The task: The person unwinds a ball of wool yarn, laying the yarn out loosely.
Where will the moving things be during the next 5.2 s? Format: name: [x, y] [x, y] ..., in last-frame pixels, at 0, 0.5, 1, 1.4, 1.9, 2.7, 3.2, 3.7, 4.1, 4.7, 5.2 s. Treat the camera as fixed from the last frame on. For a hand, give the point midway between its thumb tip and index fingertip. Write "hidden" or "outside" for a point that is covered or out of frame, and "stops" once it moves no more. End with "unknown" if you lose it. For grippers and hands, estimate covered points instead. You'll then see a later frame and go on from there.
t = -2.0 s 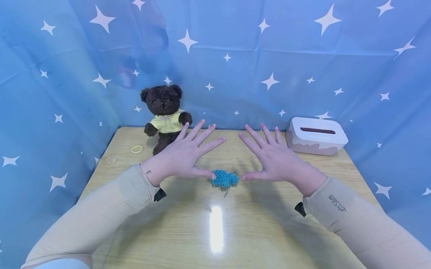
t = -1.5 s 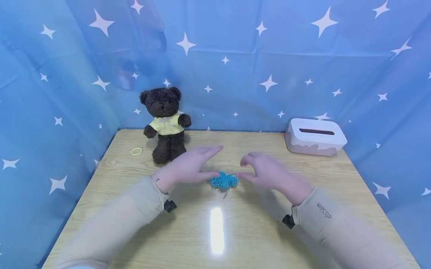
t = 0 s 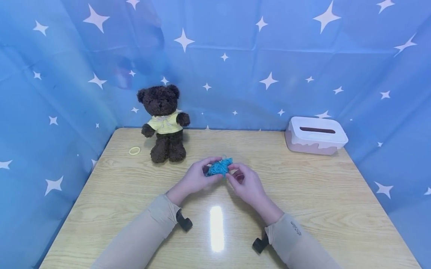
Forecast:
turquoise ball of wool yarn: [219, 167] [219, 169] [218, 170] [217, 171] [212, 173] [209, 171] [208, 171] [207, 171] [207, 169] stops
left hand: [227, 167] [224, 162] [226, 164] [226, 162] [226, 167] [223, 163] [221, 163] stops
right hand: [232, 173] [233, 170] [233, 170] [233, 172] [236, 171] [238, 171] [241, 170] [245, 168] [250, 167] [251, 167] [263, 166]

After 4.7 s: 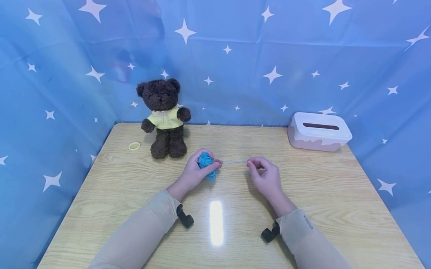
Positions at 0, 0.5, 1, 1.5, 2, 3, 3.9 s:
right hand: [254, 164] [266, 163] [260, 168] [230, 166] [231, 164] [244, 160] [248, 158]

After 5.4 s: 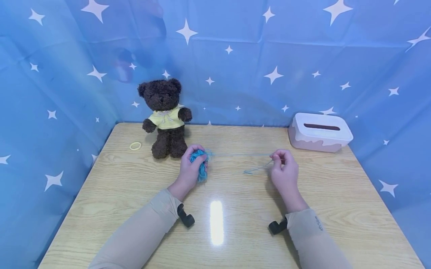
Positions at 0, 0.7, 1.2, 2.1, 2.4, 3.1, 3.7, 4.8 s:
right hand: [280, 156] [287, 162] [246, 159] [220, 161] [221, 164] [251, 152] [275, 153] [273, 162]

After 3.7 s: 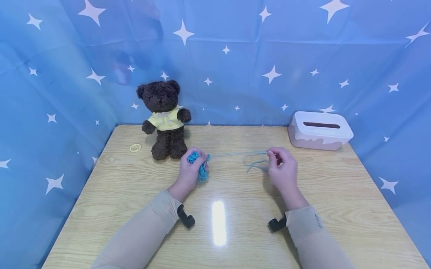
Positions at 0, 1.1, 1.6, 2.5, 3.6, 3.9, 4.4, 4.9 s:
right hand: [275, 152] [273, 162] [229, 164] [255, 157] [283, 161] [259, 160] [223, 166] [226, 168]

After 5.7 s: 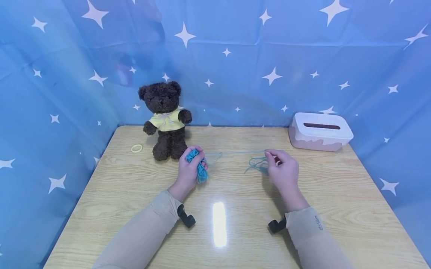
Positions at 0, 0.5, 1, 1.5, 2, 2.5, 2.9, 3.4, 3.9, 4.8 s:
right hand: [271, 153] [289, 158] [261, 159] [226, 168] [234, 170] [259, 157] [287, 160] [289, 161] [228, 160] [244, 156]

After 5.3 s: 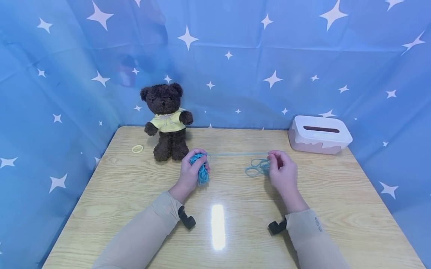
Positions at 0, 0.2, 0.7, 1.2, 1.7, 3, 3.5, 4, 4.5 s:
left hand: [211, 156] [210, 155] [208, 154] [208, 154] [210, 156] [210, 155] [208, 155] [203, 154] [203, 154]
right hand: [275, 155] [285, 155] [297, 163] [291, 160] [230, 166] [266, 156] [281, 156] [294, 160] [292, 166]

